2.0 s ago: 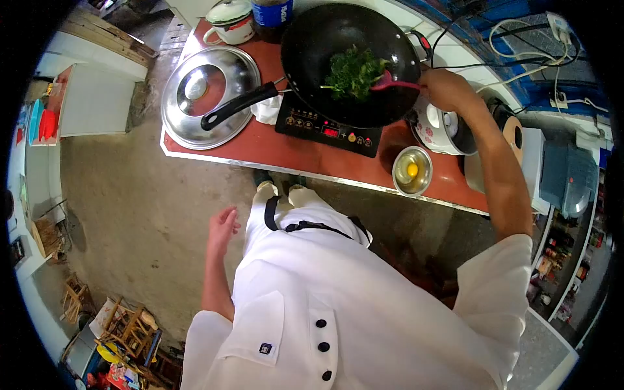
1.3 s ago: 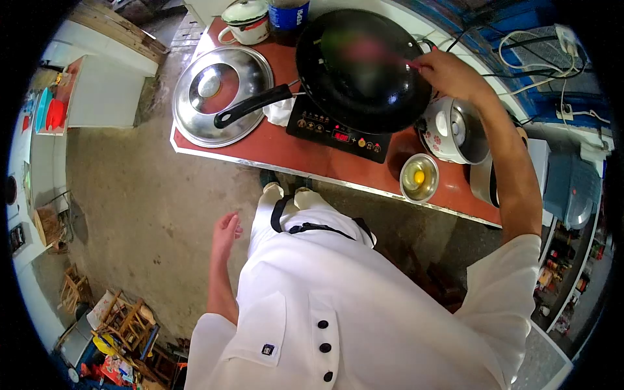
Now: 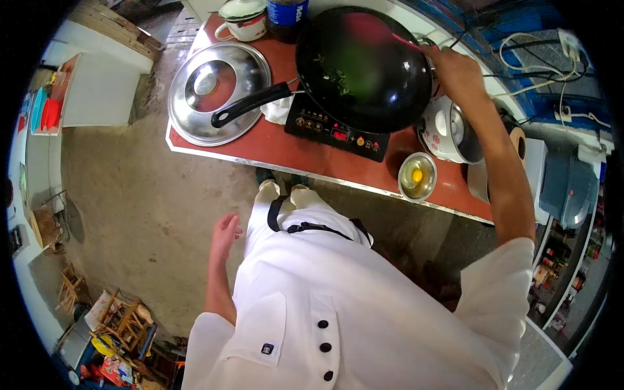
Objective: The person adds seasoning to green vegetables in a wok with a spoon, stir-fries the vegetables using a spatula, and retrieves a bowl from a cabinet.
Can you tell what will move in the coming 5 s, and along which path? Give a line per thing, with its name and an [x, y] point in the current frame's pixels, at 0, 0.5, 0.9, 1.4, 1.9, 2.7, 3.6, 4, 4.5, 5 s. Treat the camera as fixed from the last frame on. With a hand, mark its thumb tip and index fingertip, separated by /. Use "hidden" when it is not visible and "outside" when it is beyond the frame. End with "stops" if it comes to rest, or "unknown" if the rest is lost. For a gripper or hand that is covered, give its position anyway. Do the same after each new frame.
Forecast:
red spatula: [398, 39] [379, 72] [391, 70] [380, 78] [407, 94] [387, 69] [385, 79] [399, 83] [360, 94] [386, 47]
leafy green vegetables: [349, 72] [363, 90] [361, 83] [357, 73] [359, 76] [361, 76] [347, 64] [347, 61] [343, 54] [363, 60]
left hand: [236, 216]/[238, 214] [233, 213]/[235, 211] [240, 205]/[242, 202] [246, 207]/[247, 204] [248, 210]/[250, 207] [252, 201]/[252, 197] [242, 230]/[243, 230] [242, 240]/[245, 242] [241, 236]/[244, 238] [235, 222]/[237, 223]
right hand: [437, 65]/[423, 49] [423, 92]/[414, 81] [436, 101]/[425, 87] [423, 101]/[410, 85] [452, 113]/[438, 97] [436, 95]/[423, 77] [421, 92]/[413, 86] [436, 91]/[429, 88] [393, 103]/[384, 99] [404, 70]/[397, 62]

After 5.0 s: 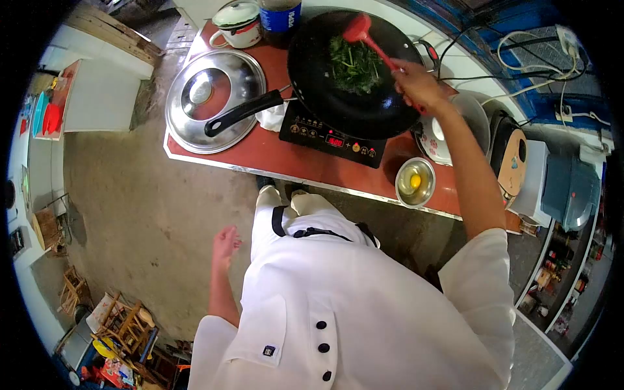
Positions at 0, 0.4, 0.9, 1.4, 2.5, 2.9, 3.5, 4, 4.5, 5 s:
red spatula: [378, 51] [419, 94] [395, 71] [350, 105] [380, 77] [398, 54] [373, 88] [391, 69] [409, 72] [426, 58]
leafy green vegetables: [355, 65] [365, 93] [342, 79] [339, 74] [346, 49] [348, 60] [341, 81] [349, 79] [347, 72] [341, 82]
left hand: [232, 229]/[235, 229] [235, 226]/[237, 225] [232, 238]/[235, 241] [237, 241]/[240, 243] [232, 241]/[235, 243] [233, 240]/[236, 243] [236, 240]/[240, 243] [231, 239]/[234, 240] stops
right hand: [396, 74]/[390, 66] [463, 118]/[453, 103] [437, 91]/[431, 82] [389, 122]/[379, 117] [415, 80]/[408, 74] [435, 67]/[428, 59] [428, 100]/[411, 86] [435, 97]/[422, 80] [447, 99]/[437, 86] [460, 70]/[454, 65]

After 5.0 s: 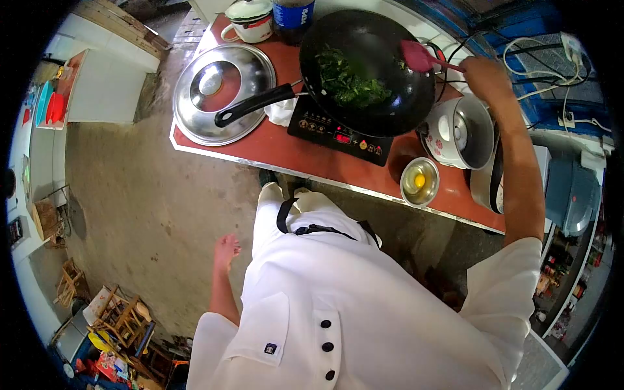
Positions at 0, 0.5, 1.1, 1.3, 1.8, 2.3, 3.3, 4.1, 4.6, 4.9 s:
red spatula: [434, 60] [410, 125] [410, 130] [386, 76] [408, 76] [386, 43] [365, 49] [392, 86] [387, 72] [406, 71]
leafy green vegetables: [351, 80] [351, 81] [371, 74] [368, 59] [361, 55] [356, 58] [361, 83] [352, 69] [362, 55] [360, 60]
left hand: [231, 234]/[236, 238] [235, 236]/[239, 240] [236, 238]/[240, 242] [236, 239]/[240, 243] [239, 240]/[242, 243] [235, 238]/[238, 240] [234, 238]/[237, 239] [231, 223]/[235, 222] unknown
right hand: [466, 73]/[461, 67] [449, 122]/[441, 119] [446, 123]/[444, 125] [421, 88]/[419, 88] [447, 87]/[446, 83] [434, 62]/[425, 53] [419, 81]/[398, 61] [435, 101]/[431, 97] [425, 93]/[419, 87] [437, 85]/[436, 83]

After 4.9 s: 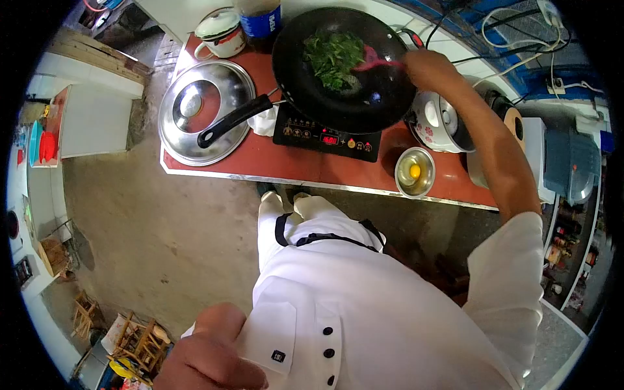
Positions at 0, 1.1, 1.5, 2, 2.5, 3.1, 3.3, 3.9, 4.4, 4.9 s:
red spatula: [382, 62] [386, 77] [370, 56] [361, 83] [339, 59] [389, 73] [390, 112] [366, 71] [376, 82] [337, 60]
leafy green vegetables: [334, 58] [336, 60] [323, 58] [321, 68] [319, 61] [332, 72] [333, 71] [318, 55] [328, 57] [318, 69]
right hand: [416, 72]/[416, 70] [433, 88]/[426, 84] [405, 68]/[401, 61] [403, 81]/[398, 79] [380, 64]/[377, 61] [430, 81]/[426, 77] [424, 106]/[421, 104] [395, 83]/[393, 79] [398, 107]/[396, 97] [385, 96]/[378, 80]

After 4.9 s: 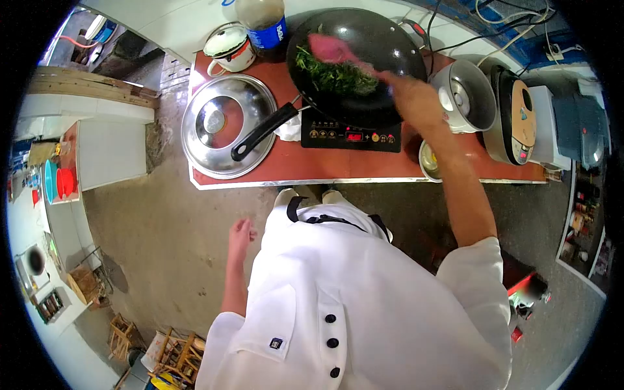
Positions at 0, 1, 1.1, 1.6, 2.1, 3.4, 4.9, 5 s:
red spatula: [351, 60] [359, 85] [354, 88] [349, 71] [379, 67] [355, 76] [429, 77] [415, 59]
leafy green vegetables: [334, 72] [343, 61] [326, 56] [349, 71] [350, 81] [339, 66] [358, 80] [358, 80]
left hand: [248, 220]/[252, 221] [254, 148]/[255, 143] [254, 148]/[255, 143] [255, 149]/[255, 142] [255, 148]/[256, 140] [255, 150]/[251, 133] [238, 152]/[231, 136] [231, 163]/[230, 153]
right hand: [401, 89]/[392, 75] [400, 124]/[393, 107] [396, 122]/[387, 103] [391, 95]/[379, 77] [414, 107]/[408, 83] [397, 83]/[396, 84] [465, 81]/[454, 74] [450, 67]/[442, 61]

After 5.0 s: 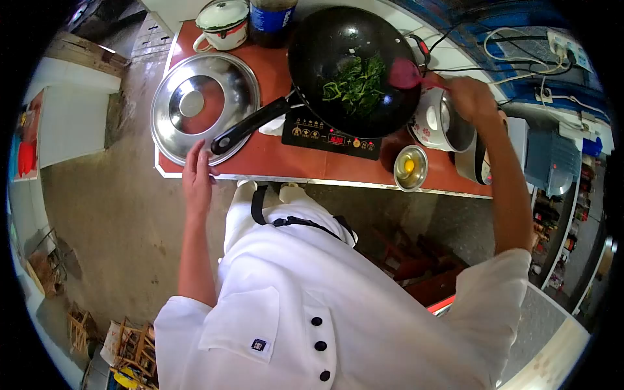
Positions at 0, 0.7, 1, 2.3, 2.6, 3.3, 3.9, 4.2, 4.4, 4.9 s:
red spatula: [422, 80] [401, 76] [409, 66] [363, 97] [363, 97] hidden hidden hidden hidden hidden
leafy green vegetables: [357, 85] [337, 67] [341, 75] [341, 75] hidden hidden hidden hidden hidden hidden
left hand: [209, 155]/[207, 143] [235, 238]/[235, 237] [260, 215]/[258, 210] [196, 283]/[198, 282] [195, 291]/[200, 291] [157, 303]/[159, 303] [102, 290]/[103, 287] [97, 291]/[99, 290] stops
right hand: [453, 95]/[446, 86] [437, 87]/[426, 81] [437, 90]/[430, 81] [249, 221]/[244, 212] [142, 231]/[141, 223] [111, 187]/[117, 185] [41, 202]/[42, 197] [35, 184]/[34, 175] [33, 169]/[35, 161] [40, 169]/[38, 161]

